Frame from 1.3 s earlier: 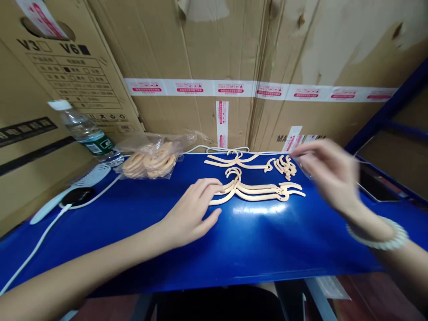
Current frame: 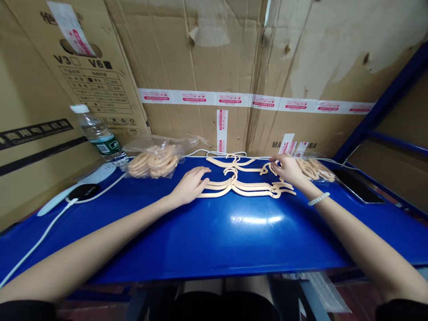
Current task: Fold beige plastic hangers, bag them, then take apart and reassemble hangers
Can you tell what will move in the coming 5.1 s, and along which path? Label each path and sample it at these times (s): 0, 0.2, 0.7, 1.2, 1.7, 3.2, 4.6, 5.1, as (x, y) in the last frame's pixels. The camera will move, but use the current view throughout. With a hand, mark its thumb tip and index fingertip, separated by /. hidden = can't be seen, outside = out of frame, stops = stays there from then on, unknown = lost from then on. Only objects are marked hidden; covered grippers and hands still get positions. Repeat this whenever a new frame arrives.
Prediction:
beige plastic folding hanger: (235, 167) (235, 167) (235, 167) (235, 167) (235, 167) (234, 166) (227, 178) (228, 177)
small beige hanger end piece: hidden hidden hidden hidden hidden hidden (277, 168) (268, 168)
left hand: (207, 179)/(211, 173) (205, 173)/(210, 169) (214, 164)/(220, 161) (215, 166)/(220, 165) (213, 167)/(218, 166) (211, 169)/(215, 162) (211, 184)/(214, 183) (211, 184)/(215, 183)
right hand: (273, 162)/(268, 161) (271, 166)/(266, 166) (268, 170)/(264, 169) (267, 173)/(265, 171) (273, 168)/(267, 169) (265, 170)/(262, 170) (265, 176)/(269, 171) (261, 176)/(263, 182)

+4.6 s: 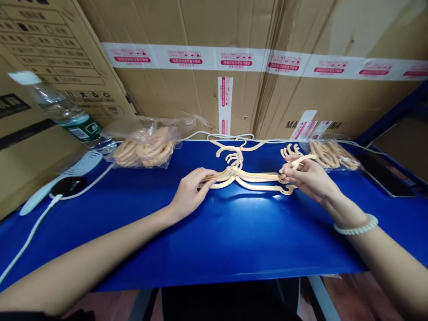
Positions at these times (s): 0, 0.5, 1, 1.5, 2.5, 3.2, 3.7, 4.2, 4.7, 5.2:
beige plastic folding hanger: (234, 172) (235, 171) (235, 171) (233, 166) (235, 188) (236, 181) stops
small beige hanger end piece: (301, 161) (289, 161) (291, 160) (300, 158) (296, 189) (294, 182) stops
left hand: (214, 179)/(218, 177) (214, 179)/(219, 177) (215, 181)/(221, 178) (215, 180)/(219, 175) (211, 191)/(210, 193) (210, 185)/(210, 187) (214, 189)/(218, 172) (211, 186)/(215, 172) stops
right hand: (283, 171)/(286, 162) (278, 172)/(279, 177) (278, 171)/(282, 175) (278, 167)/(282, 169) (297, 191)/(298, 192) (295, 182)/(296, 183) (292, 188)/(282, 167) (288, 183)/(279, 173) (290, 173)/(284, 168) (299, 161)/(297, 160)

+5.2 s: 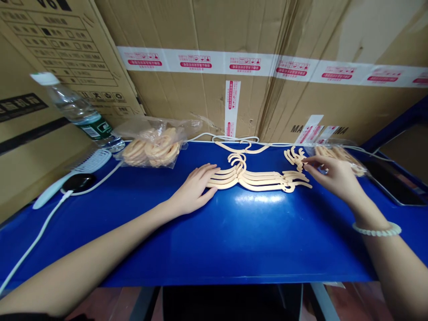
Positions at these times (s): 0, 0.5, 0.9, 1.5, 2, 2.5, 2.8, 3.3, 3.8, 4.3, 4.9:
beige plastic folding hanger: (245, 151) (245, 151) (245, 151) (245, 151) (245, 151) (245, 151) (245, 151) (248, 152) (258, 158) (247, 171) (247, 170)
left hand: (215, 187)/(220, 171) (213, 188)/(221, 172) (208, 182)/(216, 168) (198, 173)/(206, 165) (197, 173)/(205, 167) (202, 175)/(210, 173) (207, 179)/(216, 174) (217, 190)/(227, 177) (217, 184)/(225, 162) (220, 189)/(234, 182) (220, 190)/(233, 181)
right hand: (304, 165)/(303, 164) (307, 164)/(305, 162) (313, 162)/(309, 160) (310, 164)/(306, 162) (307, 165)/(304, 164) (291, 169)/(286, 167) (269, 157)/(261, 154) (260, 154)/(258, 156) (278, 165)/(275, 165) (279, 175)/(275, 175) (305, 161)/(295, 161)

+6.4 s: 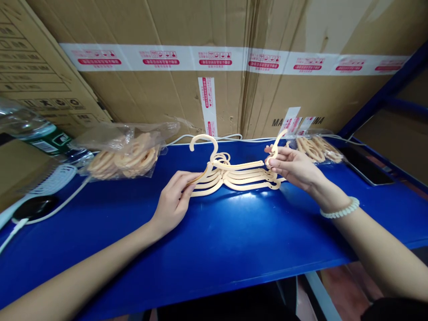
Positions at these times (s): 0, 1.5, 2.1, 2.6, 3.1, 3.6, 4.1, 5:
beige plastic folding hanger: (214, 163) (218, 165) (219, 162) (223, 194) (223, 189) stops
small beige hanger end piece: (286, 180) (286, 180) (286, 180) (286, 180) (286, 180) (286, 180) (286, 180) (297, 190)
small beige hanger end piece: (278, 143) (277, 144) (299, 138) (290, 182) (290, 187) (290, 187) (290, 187) (298, 193)
left hand: (194, 183)/(203, 176) (194, 186)/(207, 179) (190, 182)/(200, 176) (195, 200)/(193, 206) (196, 200)/(192, 201) (208, 205)/(209, 200) (208, 203)/(214, 190) (213, 198)/(215, 174)
right hand: (268, 162)/(268, 151) (259, 164)/(265, 164) (291, 141)/(287, 141) (285, 184)/(286, 183) (282, 171)/(283, 170) (272, 154)/(286, 153) (278, 160)/(273, 154) (247, 197)/(243, 170)

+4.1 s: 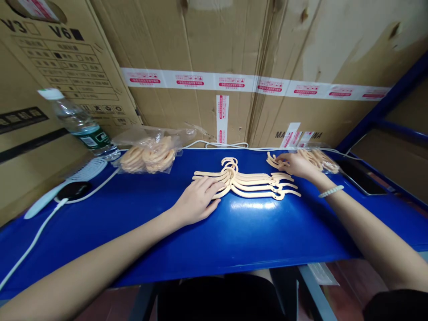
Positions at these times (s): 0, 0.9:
left hand: (219, 198)/(224, 186) (222, 195)/(224, 175)
right hand: (279, 167)/(275, 162) (251, 196)/(249, 173)

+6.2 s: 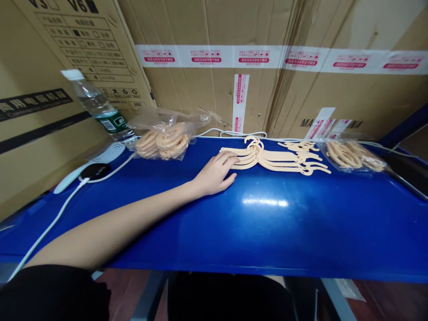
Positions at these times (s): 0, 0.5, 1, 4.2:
left hand: (235, 173)/(240, 163) (235, 172)/(238, 160) (240, 171)/(236, 152) (259, 241)/(277, 249)

